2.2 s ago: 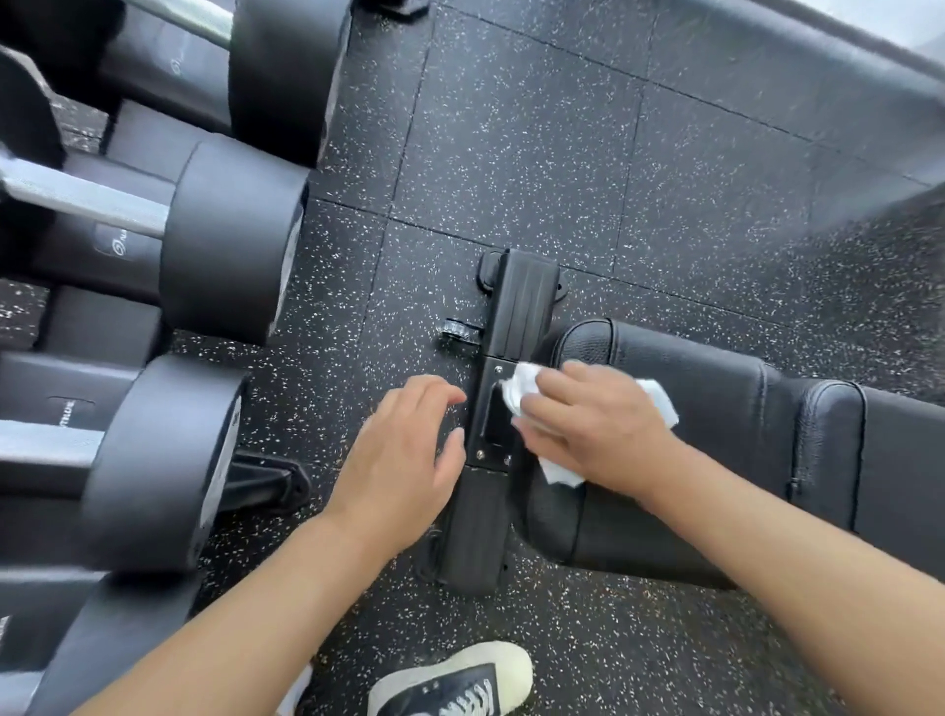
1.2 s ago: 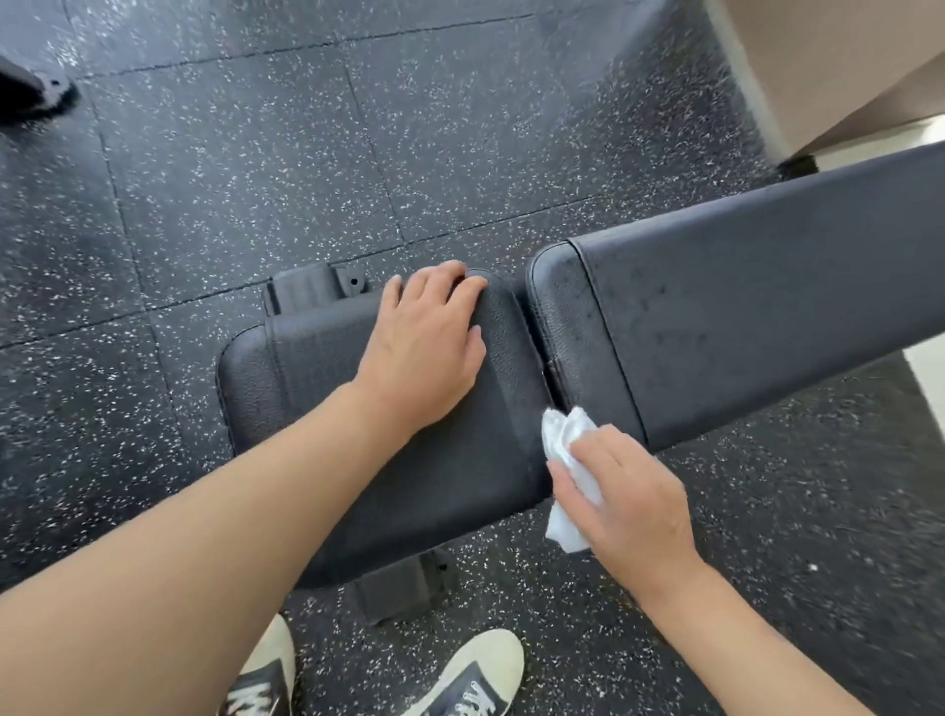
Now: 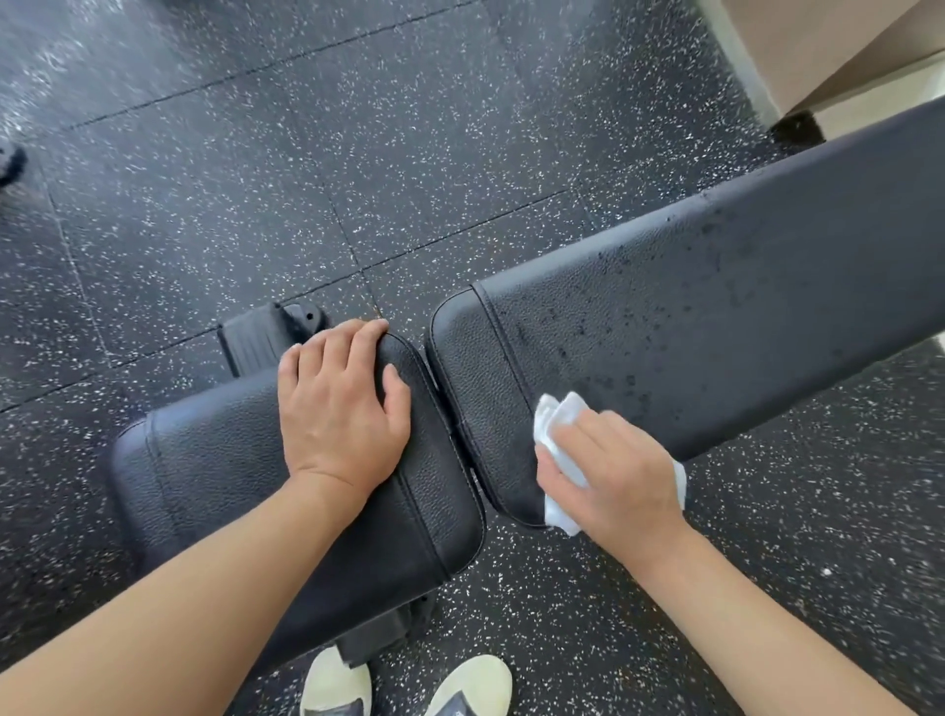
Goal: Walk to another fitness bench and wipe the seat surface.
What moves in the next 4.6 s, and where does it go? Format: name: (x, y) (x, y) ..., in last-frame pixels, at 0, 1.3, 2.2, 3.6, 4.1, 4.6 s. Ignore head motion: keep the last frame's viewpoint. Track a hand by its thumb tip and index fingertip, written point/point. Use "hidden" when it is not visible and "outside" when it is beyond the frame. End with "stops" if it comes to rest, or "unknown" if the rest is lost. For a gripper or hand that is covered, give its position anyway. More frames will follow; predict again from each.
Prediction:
white cleaning cloth: (558, 440) (666, 382) (487, 361) (584, 243) (607, 335) (477, 315)
left hand: (385, 367)/(371, 327) (466, 376)/(441, 311) (452, 374)/(439, 311) (455, 375)/(438, 310) (455, 375)/(438, 310) (454, 376)/(432, 331)
right hand: (553, 433)/(566, 446) (666, 372)/(674, 387) (484, 381)/(501, 394) (574, 242)/(597, 252) (599, 330)/(618, 340) (474, 317)/(495, 320)

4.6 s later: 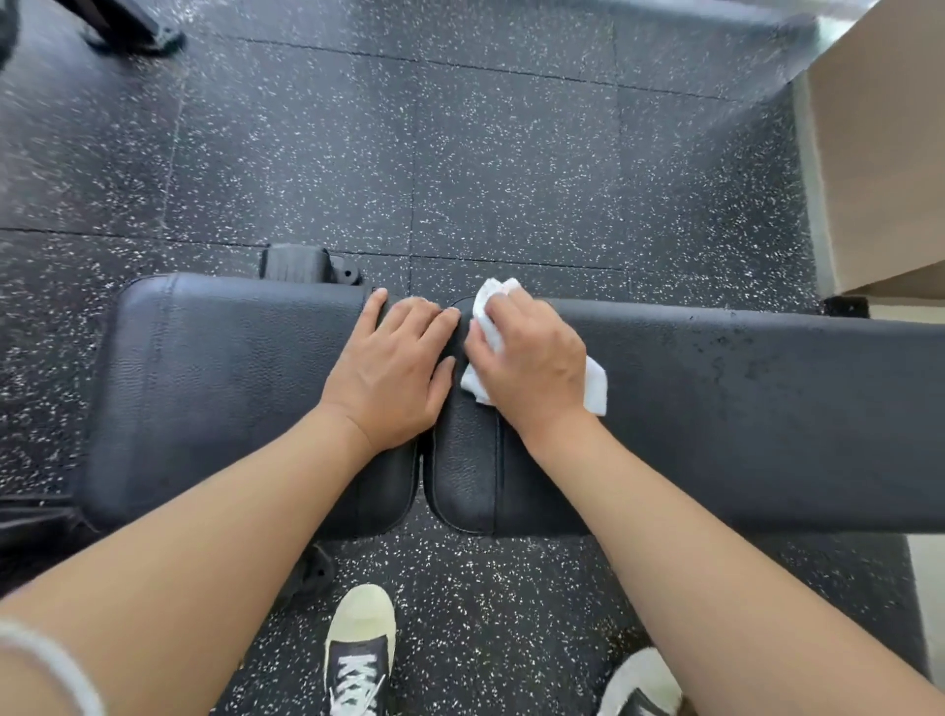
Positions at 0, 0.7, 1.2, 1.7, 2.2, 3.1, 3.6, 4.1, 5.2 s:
white cleaning cloth: (489, 317) (635, 391) (800, 469) (756, 474) (671, 315) (732, 291) (742, 382) (639, 339) (783, 371)
left hand: (445, 361)/(445, 316) (557, 396)/(563, 349) (609, 388)/(602, 333) (606, 388)/(598, 331) stops
right hand: (485, 318)/(502, 329) (637, 391)/(647, 389) (792, 459)/(806, 479) (757, 472)/(764, 488) (664, 312)/(677, 323) (728, 280)/(745, 297) (739, 382)/(753, 394) (635, 350)/(642, 346) (769, 366)/(789, 392)

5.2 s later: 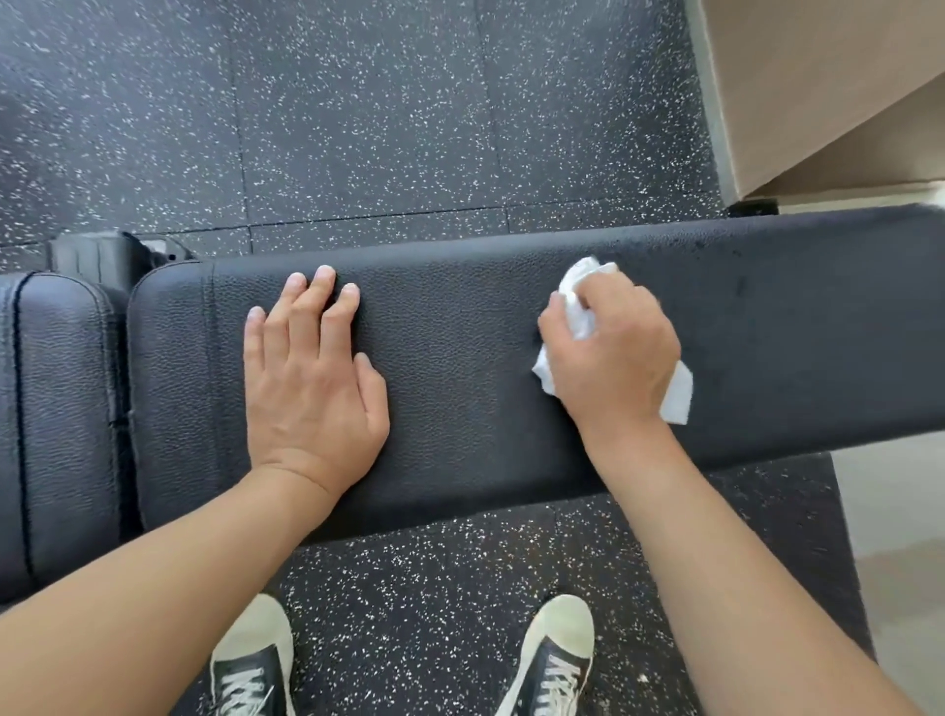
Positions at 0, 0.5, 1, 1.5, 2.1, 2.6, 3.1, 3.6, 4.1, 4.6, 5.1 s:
white cleaning cloth: (577, 301) (575, 350) (242, 474) (554, 413) (539, 339) (565, 442) (593, 397) (726, 414) (613, 211) (671, 375) (649, 239)
left hand: (360, 356)/(340, 291) (354, 350)/(340, 288) (194, 462)/(238, 391) (204, 478)/(237, 403) (277, 477)/(317, 418) (502, 346)/(525, 289) (551, 345)/(551, 287) stops
right hand: (564, 297)/(586, 325) (564, 347)/(585, 367) (233, 485)/(262, 490) (538, 408)/(564, 439) (530, 340)/(553, 358) (558, 451)/(584, 466) (577, 418)/(597, 433) (719, 405)/(736, 435) (618, 170)/(634, 179) (670, 371)/(681, 386) (645, 233)/(663, 248)

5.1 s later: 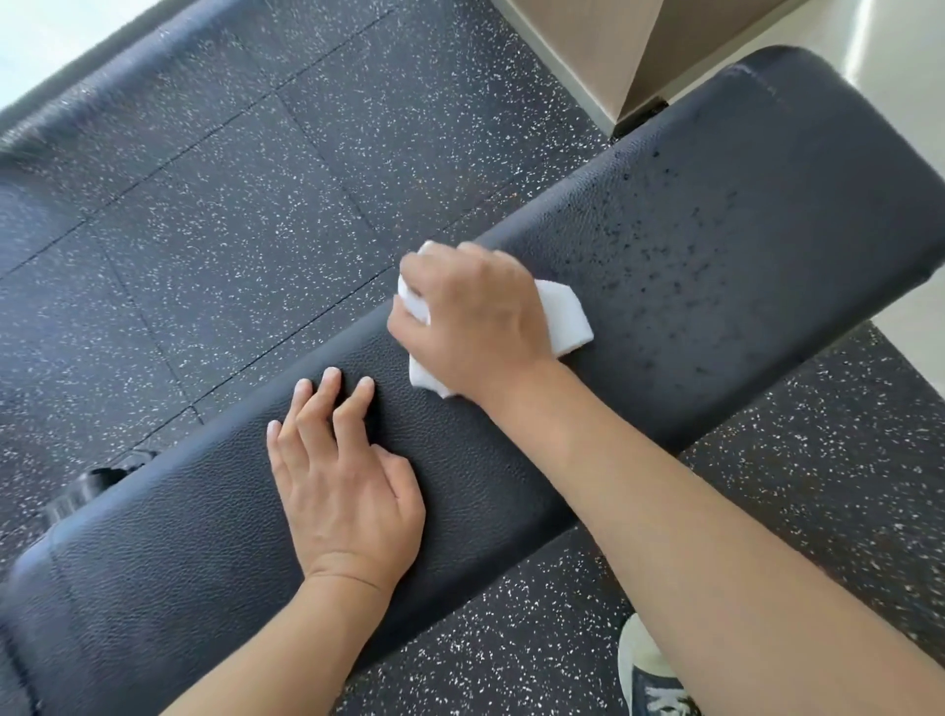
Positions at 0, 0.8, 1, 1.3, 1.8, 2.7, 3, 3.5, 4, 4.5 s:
white cleaning cloth: (415, 298) (390, 365) (535, 401) (486, 294) (665, 309) (661, 378) (464, 535) (785, 358) (709, 406) (648, 270)
left hand: (374, 449)/(355, 390) (374, 451)/(355, 390) (374, 451)/(357, 390) (374, 451)/(359, 391) (387, 459)/(370, 392) (426, 422)/(454, 366) (476, 315)/(483, 260) (532, 302)/(517, 250) (527, 308)/(509, 250) (529, 302)/(506, 247)
right hand: (410, 294)/(431, 300) (393, 377)/(402, 357) (534, 411)/(563, 412) (478, 291)/(506, 306) (655, 309)/(692, 329) (651, 378)/(681, 400) (481, 554)/(493, 559) (774, 344)/(796, 382) (714, 387)/(700, 415) (636, 283)/(647, 292)

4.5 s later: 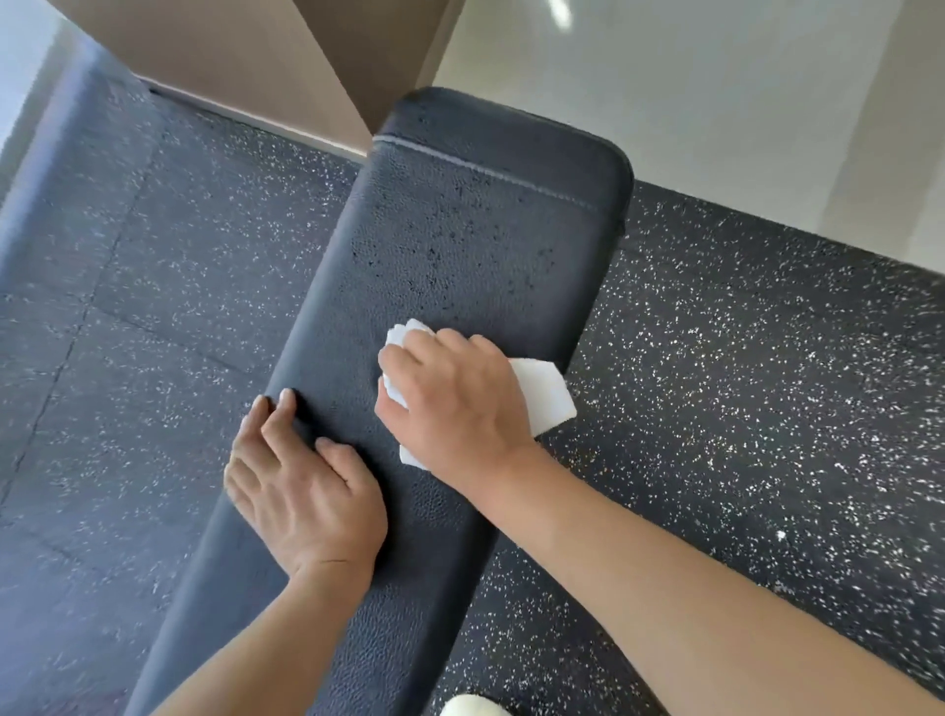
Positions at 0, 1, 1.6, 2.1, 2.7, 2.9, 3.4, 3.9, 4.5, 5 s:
white cleaning cloth: (397, 362) (401, 275) (471, 267) (297, 359) (277, 346) (444, 327) (361, 262) (523, 148) (494, 140) (375, 143)
left hand: (321, 445)/(283, 403) (321, 443)/(283, 403) (323, 445)/(284, 406) (326, 445)/(286, 404) (320, 441)/(286, 406) (321, 442)/(290, 412) (315, 273)/(312, 255) (361, 177)/(371, 204) (365, 182)/(369, 204) (369, 182)/(368, 203)
right hand: (395, 377)/(406, 381) (271, 294)/(270, 293) (467, 265)/(493, 265) (296, 358)/(321, 358) (280, 354)/(294, 343) (443, 333)/(468, 321) (364, 265)/(385, 260) (509, 142)/(547, 157) (484, 140)/(506, 144) (346, 131)/(368, 117)

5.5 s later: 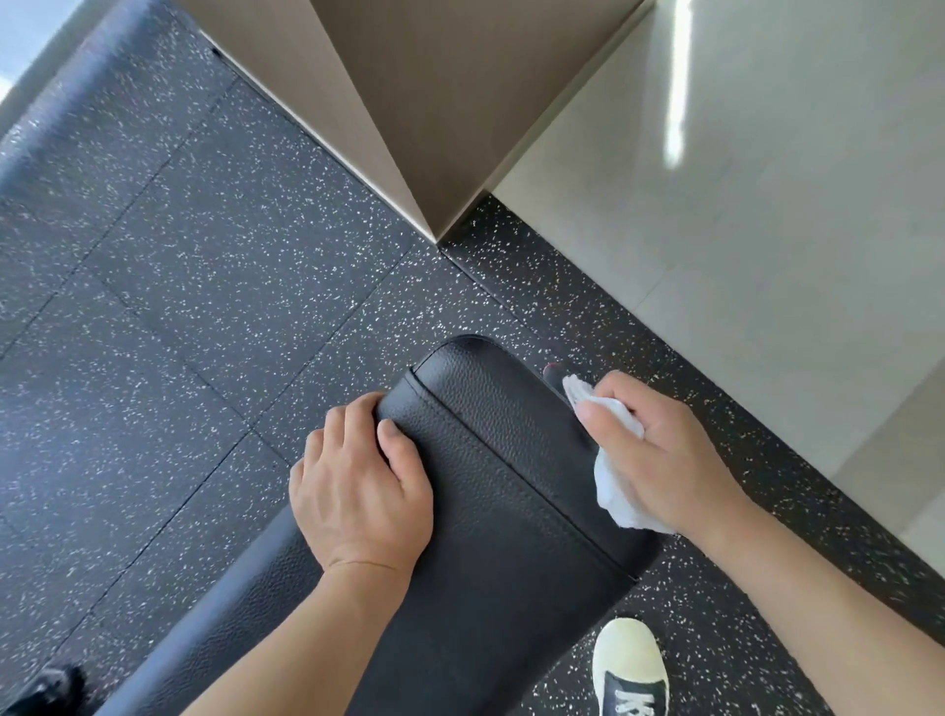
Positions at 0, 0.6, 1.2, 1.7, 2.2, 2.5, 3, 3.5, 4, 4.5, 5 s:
white cleaning cloth: (614, 443) (664, 494) (622, 457) (626, 577) (571, 654) (633, 581) (465, 438) (616, 574) (548, 534) (533, 698) (601, 623)
left hand: (383, 423)/(382, 408) (382, 425)/(378, 408) (380, 426)/(374, 404) (458, 518)/(485, 442) (442, 638)/(482, 567) (441, 632)/(477, 562) (442, 634)/(475, 565) (444, 634)/(478, 566) (443, 635)/(477, 564) (436, 634)/(473, 562) (437, 628)/(476, 556)
right hand: (583, 406)/(601, 432) (631, 445)/(642, 472) (610, 413)/(631, 451) (686, 544)/(661, 578) (630, 619)/(607, 654) (662, 550)/(657, 582) (472, 401)/(480, 397) (608, 567)/(619, 588) (540, 531)/(551, 547) (565, 673)/(544, 689) (662, 587)/(631, 634)

